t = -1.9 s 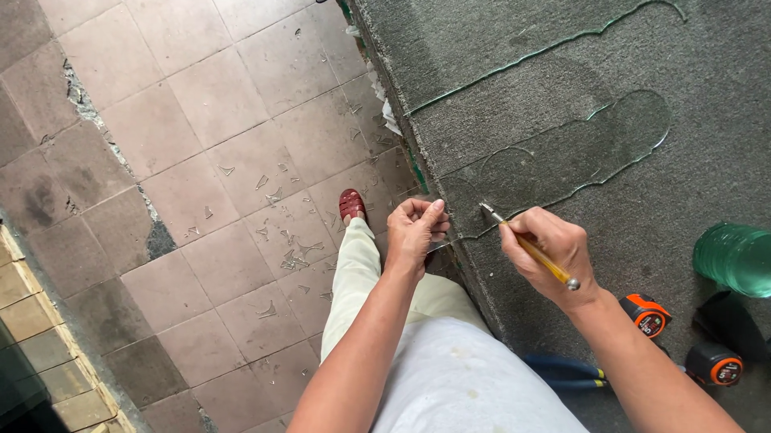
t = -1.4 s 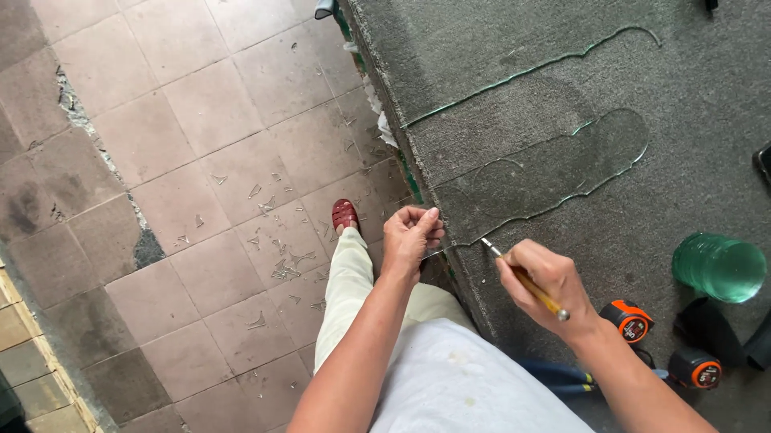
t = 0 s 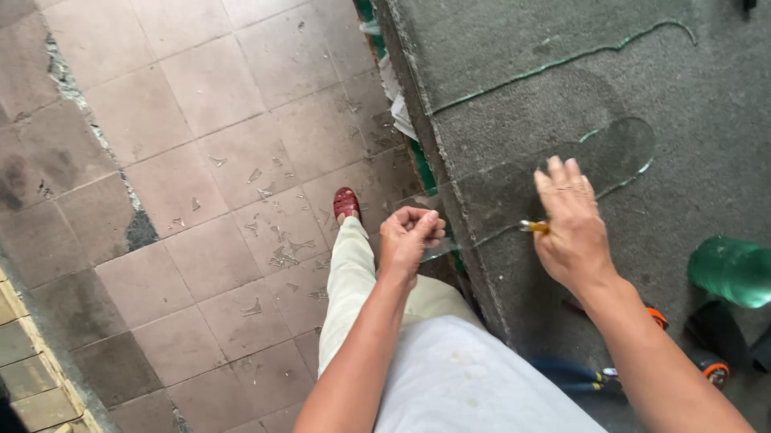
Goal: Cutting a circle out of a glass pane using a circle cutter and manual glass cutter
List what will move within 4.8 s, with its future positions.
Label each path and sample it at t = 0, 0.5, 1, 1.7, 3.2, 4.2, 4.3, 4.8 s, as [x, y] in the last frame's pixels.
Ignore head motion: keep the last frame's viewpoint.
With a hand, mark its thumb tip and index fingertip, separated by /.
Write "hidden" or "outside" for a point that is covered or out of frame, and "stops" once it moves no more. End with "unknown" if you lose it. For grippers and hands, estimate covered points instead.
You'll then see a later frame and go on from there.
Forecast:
yellow-handled glass cutter: [538, 226] [621, 266] [596, 339] [579, 380] [541, 369] outside outside [368, 422]
jagged glass strip: [524, 192] [560, 174] stops
clear glass disc: hidden [429, 233] [528, 281] [544, 257] [532, 254] [472, 380] [478, 392] [530, 279]
left hand: [435, 213]/[433, 216] [440, 232]/[446, 226] [552, 278]/[547, 261] [557, 246]/[555, 236] [551, 251]/[570, 224] [470, 401]/[465, 396] [473, 417]/[468, 410] [540, 284]/[544, 283]
right hand: [550, 226]/[535, 182] [592, 243]/[576, 219] [595, 306]/[576, 307] [604, 374]/[569, 353] [540, 343]/[544, 347] outside outside [359, 427]/[341, 432]

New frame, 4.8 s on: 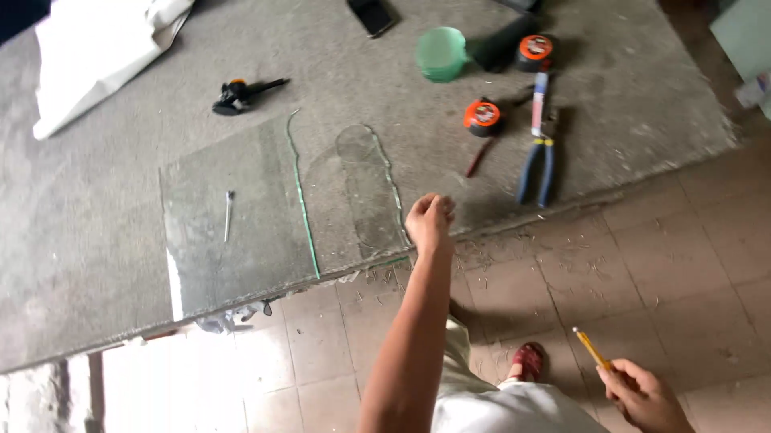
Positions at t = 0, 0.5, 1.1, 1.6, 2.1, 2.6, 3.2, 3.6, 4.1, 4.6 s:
yellow-handled glass cutter: [600, 358] [500, 249] [363, 120] [355, 128] [392, 191] [389, 194] [364, 215] [364, 218] [376, 218] [390, 213]
jagged glass strip: [371, 192] [371, 192] [371, 192] [374, 202] [383, 221] [379, 222] [375, 228] stops
clear glass disc: [448, 202] [425, 166] stops
left hand: [444, 201]/[444, 197] [411, 243]/[404, 240] [392, 262]/[389, 270] [383, 262]/[388, 270] [390, 256]/[394, 260] [387, 254]/[392, 258] [381, 255]/[389, 258] stops
right hand: [602, 370]/[609, 391] [488, 262]/[492, 266] [373, 132]/[371, 123] [360, 142]/[366, 144] [380, 216]/[378, 214] [381, 217]/[379, 216] [353, 231]/[355, 227] [354, 233]/[357, 226] [365, 232]/[371, 225] [380, 228]/[386, 222]

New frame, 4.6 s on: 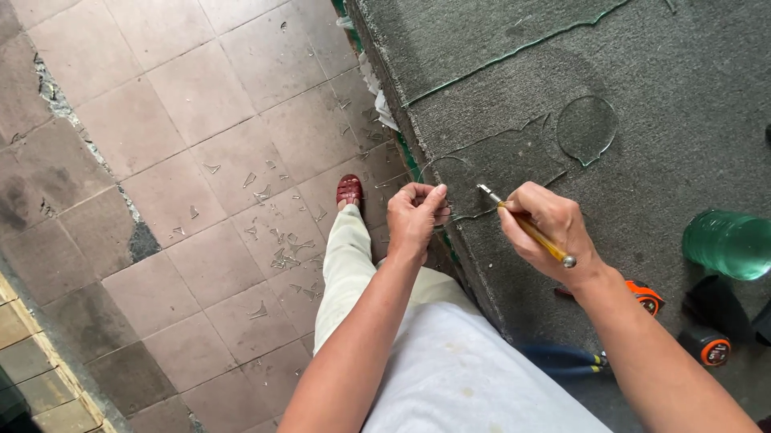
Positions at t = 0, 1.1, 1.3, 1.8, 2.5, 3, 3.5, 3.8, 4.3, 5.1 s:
yellow-handled glass cutter: [528, 226] [490, 234] [489, 234] [532, 237] [533, 319] outside [515, 370] [506, 348] [499, 337] [438, 384]
clear glass disc: hidden hidden [415, 212] [433, 221] [467, 257] [489, 276] [522, 260] [526, 263] [537, 269] [506, 336]
left hand: [443, 186]/[439, 195] [421, 198]/[418, 205] [419, 199]/[417, 206] [420, 214]/[422, 217] [468, 243]/[459, 243] [508, 259]/[508, 254] [515, 255]/[534, 221] [523, 256]/[537, 228] [543, 251]/[543, 233] [498, 341]/[493, 329]
right hand: [501, 209]/[513, 219] [512, 233]/[487, 180] [512, 235]/[489, 181] [499, 216]/[482, 223] [511, 298]/[491, 309] [508, 413]/[506, 402] [526, 342]/[522, 348] [517, 325]/[515, 332] [508, 312]/[503, 327] [437, 395]/[427, 387]

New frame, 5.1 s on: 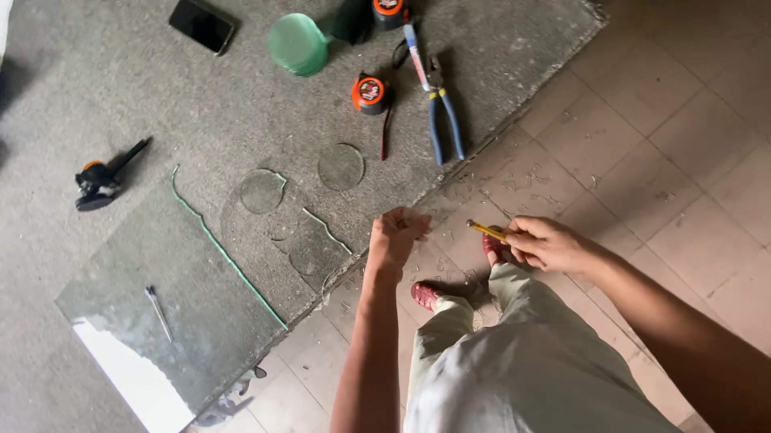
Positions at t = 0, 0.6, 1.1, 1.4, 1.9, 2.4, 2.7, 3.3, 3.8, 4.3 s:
yellow-handled glass cutter: [504, 237] [586, 230] [605, 223] [590, 224] [526, 255] [373, 206] [309, 176] [322, 191] [307, 204] [313, 227]
jagged glass strip: [313, 250] [313, 250] [313, 250] [313, 250] [313, 250] [313, 250] [313, 249] [307, 262] [308, 269] [305, 272]
clear glass disc: [419, 220] [489, 188] [497, 189] [456, 188] [329, 173] stops
left hand: [433, 215]/[427, 219] [515, 195]/[505, 201] [520, 190]/[511, 198] [461, 198]/[460, 198] [330, 182]/[305, 187] [339, 285]/[341, 297] [322, 283]/[337, 293] [316, 289]/[335, 294] [321, 279]/[337, 284] [321, 277]/[334, 288]
right hand: [512, 237]/[510, 245] [589, 230]/[589, 241] [607, 226]/[606, 233] [593, 239]/[602, 259] [524, 265]/[532, 275] [375, 220]/[379, 219] [294, 189]/[320, 198] [320, 215]/[313, 214] [303, 229]/[303, 228] [304, 243]/[312, 237]

